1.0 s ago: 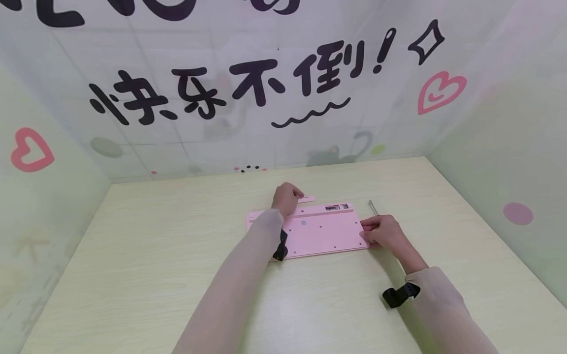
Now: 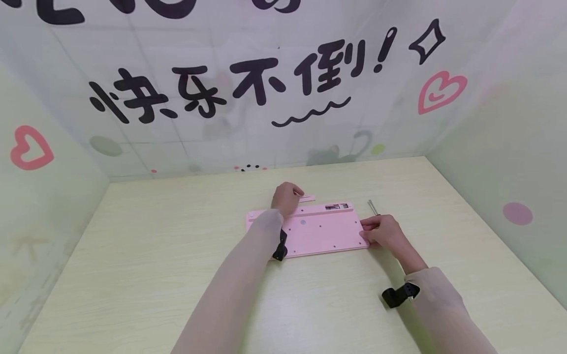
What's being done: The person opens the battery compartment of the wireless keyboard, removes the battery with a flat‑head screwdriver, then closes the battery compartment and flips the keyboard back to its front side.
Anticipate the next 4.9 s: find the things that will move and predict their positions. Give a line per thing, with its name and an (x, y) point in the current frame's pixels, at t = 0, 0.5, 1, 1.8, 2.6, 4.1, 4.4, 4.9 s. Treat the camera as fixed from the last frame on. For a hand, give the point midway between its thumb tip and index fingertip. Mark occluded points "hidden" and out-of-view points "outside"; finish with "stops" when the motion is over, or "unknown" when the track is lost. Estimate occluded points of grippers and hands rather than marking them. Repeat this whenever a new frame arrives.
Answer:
orange-handled screwdriver: (374, 208) (374, 208) (374, 208) (374, 208) (374, 208) (376, 230) (375, 228) (370, 221)
left hand: (301, 196) (311, 197) (317, 208) stops
right hand: (363, 230) (363, 230) (363, 231) (366, 224) (389, 212) (386, 229) (386, 226) (383, 217)

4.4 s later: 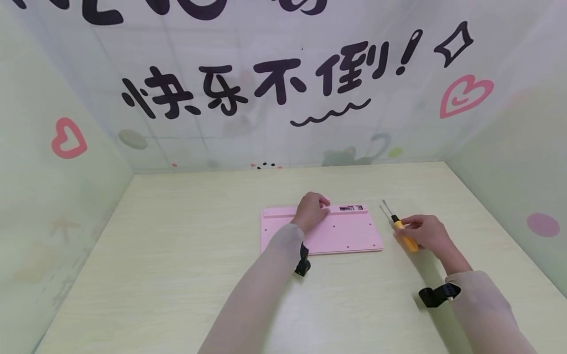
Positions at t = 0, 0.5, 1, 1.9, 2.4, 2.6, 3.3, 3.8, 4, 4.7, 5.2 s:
orange-handled screwdriver: (400, 227) (397, 220) (390, 214) (382, 210) (388, 206) (389, 202) (379, 200) (366, 195) (359, 196) (356, 196) (365, 200)
right hand: (402, 230) (399, 221) (394, 216) (392, 211) (390, 206) (390, 203) (385, 199) (374, 191) (373, 187) (371, 187) (376, 200)

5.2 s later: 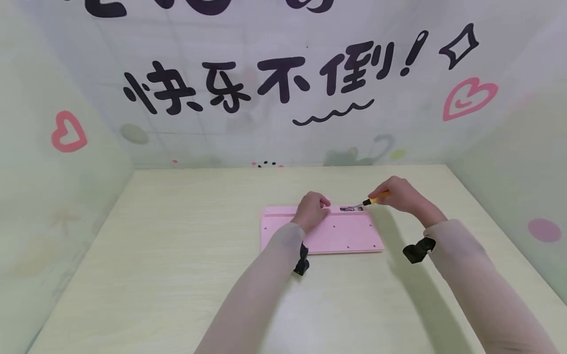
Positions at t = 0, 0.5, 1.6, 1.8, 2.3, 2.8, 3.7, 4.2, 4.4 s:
right hand: (378, 201) (380, 196) (370, 186) (378, 194) (380, 200) (383, 199) (378, 192) (376, 192) (373, 190)

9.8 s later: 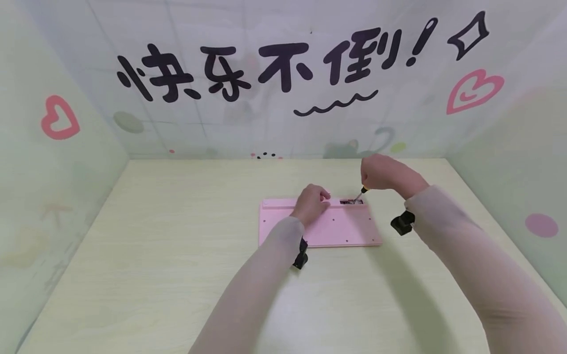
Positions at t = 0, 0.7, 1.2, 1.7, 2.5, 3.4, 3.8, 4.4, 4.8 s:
orange-handled screwdriver: (365, 189) (371, 188) (369, 189) (366, 191) (380, 193) (381, 194) (385, 203) (384, 211) (392, 213)
left hand: (332, 202) (331, 202) (332, 202) (332, 202) (332, 202) (332, 203) (332, 202) (344, 201) (352, 201)
right hand: (377, 181) (375, 186) (375, 186) (377, 186) (385, 191) (388, 192) (392, 202) (393, 216) (399, 219)

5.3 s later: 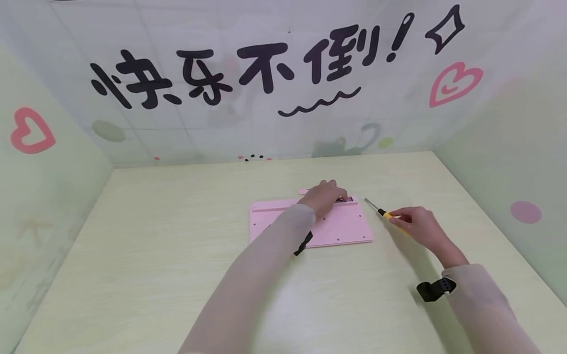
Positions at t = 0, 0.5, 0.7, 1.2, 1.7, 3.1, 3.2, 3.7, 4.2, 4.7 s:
left hand: (343, 201) (340, 202) (341, 201) (343, 199) (345, 198) (342, 199) (343, 199) (345, 197) (343, 190) (325, 188)
right hand: (393, 220) (392, 224) (391, 224) (392, 225) (392, 225) (373, 216) (369, 216) (363, 218) stops

